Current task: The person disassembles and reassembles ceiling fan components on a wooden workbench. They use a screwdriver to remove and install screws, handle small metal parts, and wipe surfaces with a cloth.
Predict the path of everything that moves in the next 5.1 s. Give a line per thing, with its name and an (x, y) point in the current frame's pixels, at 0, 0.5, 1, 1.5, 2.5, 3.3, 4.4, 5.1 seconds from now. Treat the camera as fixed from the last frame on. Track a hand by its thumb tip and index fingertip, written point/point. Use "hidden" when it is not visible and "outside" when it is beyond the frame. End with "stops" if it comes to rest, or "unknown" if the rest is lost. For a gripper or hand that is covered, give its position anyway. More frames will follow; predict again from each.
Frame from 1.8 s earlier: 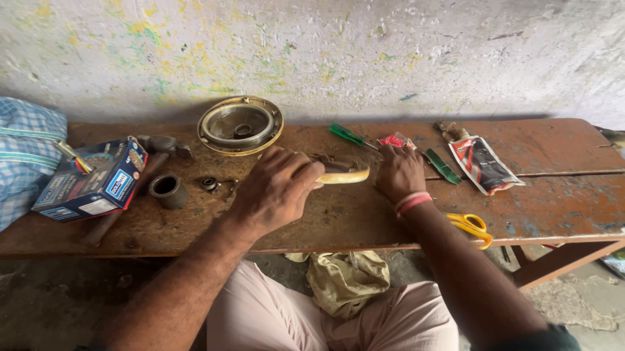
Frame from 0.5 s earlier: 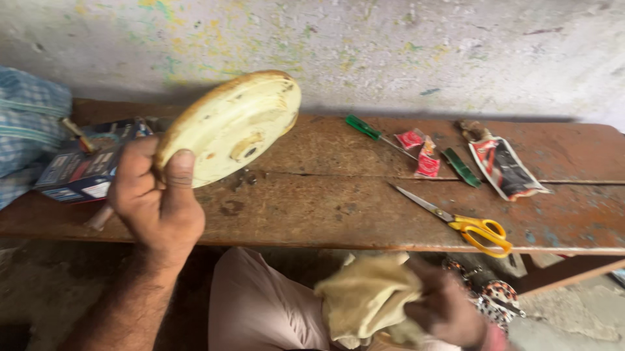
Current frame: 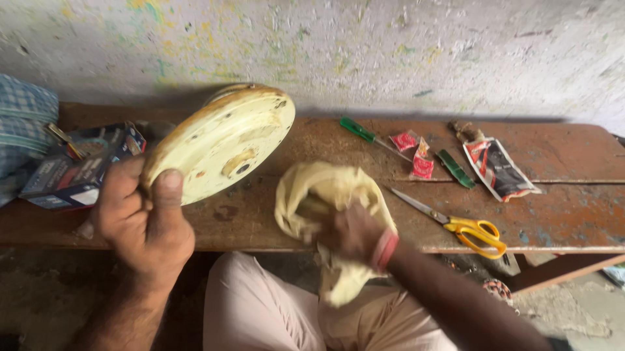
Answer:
cream fan motor cover with ribbed interior: (223, 144) (220, 153) (243, 161) (242, 169) (335, 162) (334, 183) (343, 176) (343, 177)
pale yellow cloth: (332, 214) (361, 216) (339, 213) (369, 213) (370, 292) (342, 284) stops
green-handled screwdriver: (371, 137) (371, 137) (371, 137) (371, 137) (371, 137) (371, 137) (372, 96) (355, 100)
left hand: (174, 173)/(167, 166) (171, 182)/(166, 177) (191, 191)/(187, 188) (200, 192)/(194, 188) (337, 180)/(332, 178) (355, 215)/(341, 203) (331, 151)/(314, 127) (333, 155)/(316, 140)
right hand: (308, 242)/(296, 210) (368, 170)/(362, 156) (317, 155)/(323, 156) (354, 175)/(356, 155) (391, 307)/(382, 286) (402, 152)/(402, 147) (375, 145)/(374, 144) (365, 147)/(369, 145)

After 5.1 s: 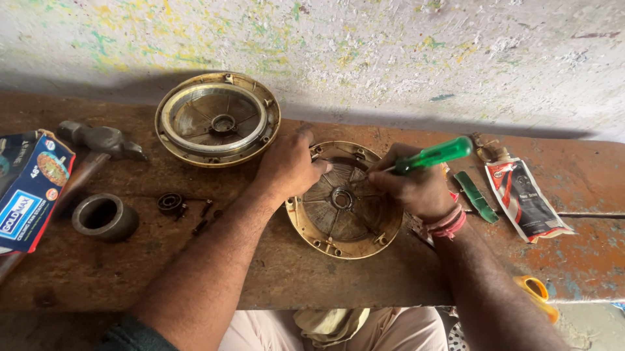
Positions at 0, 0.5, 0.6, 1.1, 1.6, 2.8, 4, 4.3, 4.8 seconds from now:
green-handled screwdriver: (402, 166) (409, 185) (408, 188) (416, 184) (402, 194) (404, 182) (421, 181) (415, 183) (408, 201)

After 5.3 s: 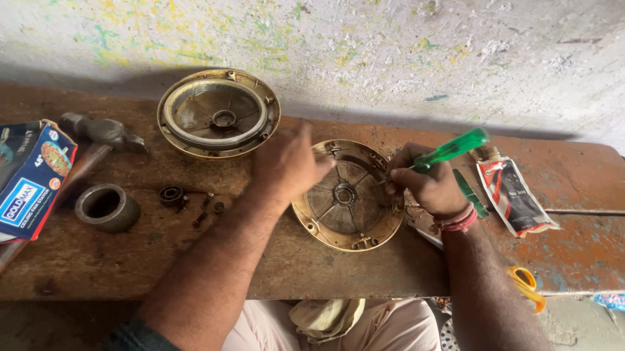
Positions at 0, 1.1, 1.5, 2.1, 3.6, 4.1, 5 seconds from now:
green-handled screwdriver: (422, 163) (411, 166) (416, 165) (420, 165) (404, 168) (412, 170) (412, 169)
left hand: (330, 166)/(304, 133) (328, 167)/(318, 136) (326, 169)/(318, 146) (319, 169)/(313, 147) (318, 166)/(313, 144) (319, 167)/(312, 133) (321, 168)/(316, 139)
right hand: (398, 172)/(400, 172) (385, 171)/(388, 171) (389, 173)/(389, 173) (387, 177)/(389, 177) (378, 175)/(379, 173) (387, 178)/(388, 176) (383, 179)/(386, 180)

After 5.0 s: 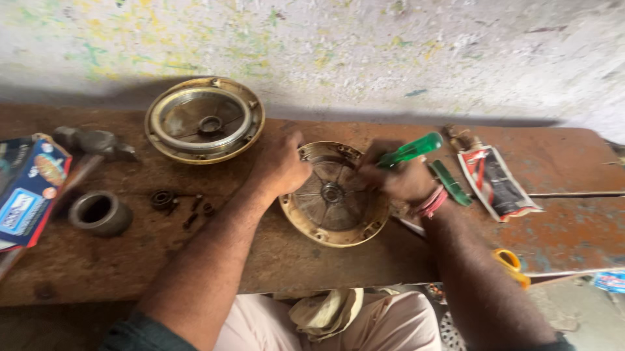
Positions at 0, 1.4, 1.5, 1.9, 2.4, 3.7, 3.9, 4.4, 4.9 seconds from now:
left hand: (304, 165)/(298, 138) (300, 166)/(295, 146) (301, 165)/(293, 133) (303, 164)/(295, 133) (305, 162)/(297, 130) (317, 166)/(300, 140) stops

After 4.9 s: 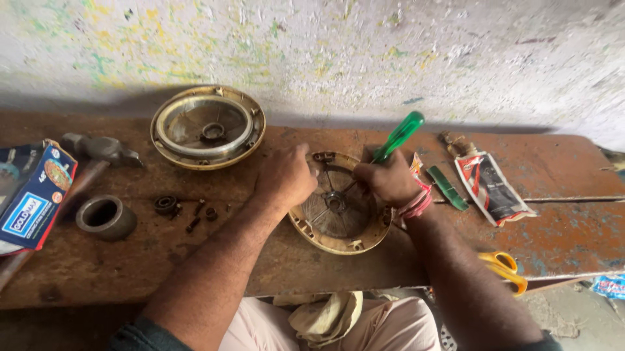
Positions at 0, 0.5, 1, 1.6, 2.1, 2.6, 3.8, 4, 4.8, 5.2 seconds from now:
green-handled screwdriver: (382, 154) (386, 151) (386, 152) (383, 150) (376, 151) (377, 151) (387, 169) (368, 185) (379, 194) (369, 183)
right hand: (356, 168)/(361, 172) (360, 165)/(365, 170) (361, 169)/(365, 172) (359, 166)/(362, 166) (352, 170)/(354, 168) (351, 170)/(355, 166) (351, 176)/(353, 173) (356, 192)/(353, 182) (358, 197)/(359, 187) (355, 190)/(360, 187)

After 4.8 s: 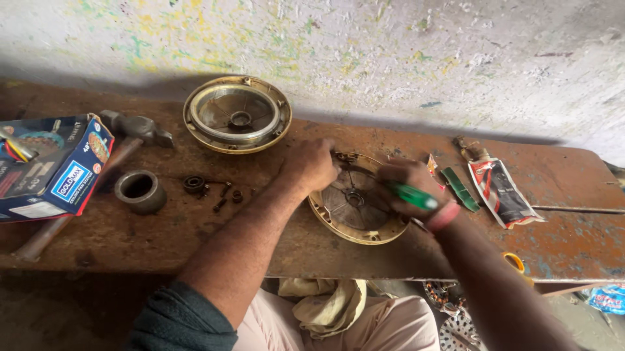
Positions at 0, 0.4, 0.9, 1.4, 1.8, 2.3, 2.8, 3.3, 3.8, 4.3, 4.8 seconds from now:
green-handled screwdriver: (396, 190) (387, 180) (405, 185) (398, 178) (404, 179) (402, 169) (391, 181) (395, 196) (383, 181) (394, 197) (384, 180)
left hand: (339, 170)/(332, 144) (337, 168)/(330, 142) (334, 168)/(330, 140) (334, 167)/(331, 139) (333, 165)/(327, 144) (336, 172)/(322, 144) (330, 171)/(324, 147) (329, 172)/(325, 153) (331, 171)/(327, 154) (329, 168)/(328, 148) (329, 168)/(326, 156)
right hand: (376, 191)/(378, 182) (373, 185)/(378, 183) (378, 187)/(383, 182) (372, 181)/(377, 176) (382, 184)/(383, 168) (376, 177)/(377, 171) (368, 184)/(373, 181) (363, 187)/(361, 181) (363, 187)/(363, 181) (359, 186)/(357, 179) (366, 188)/(365, 180)

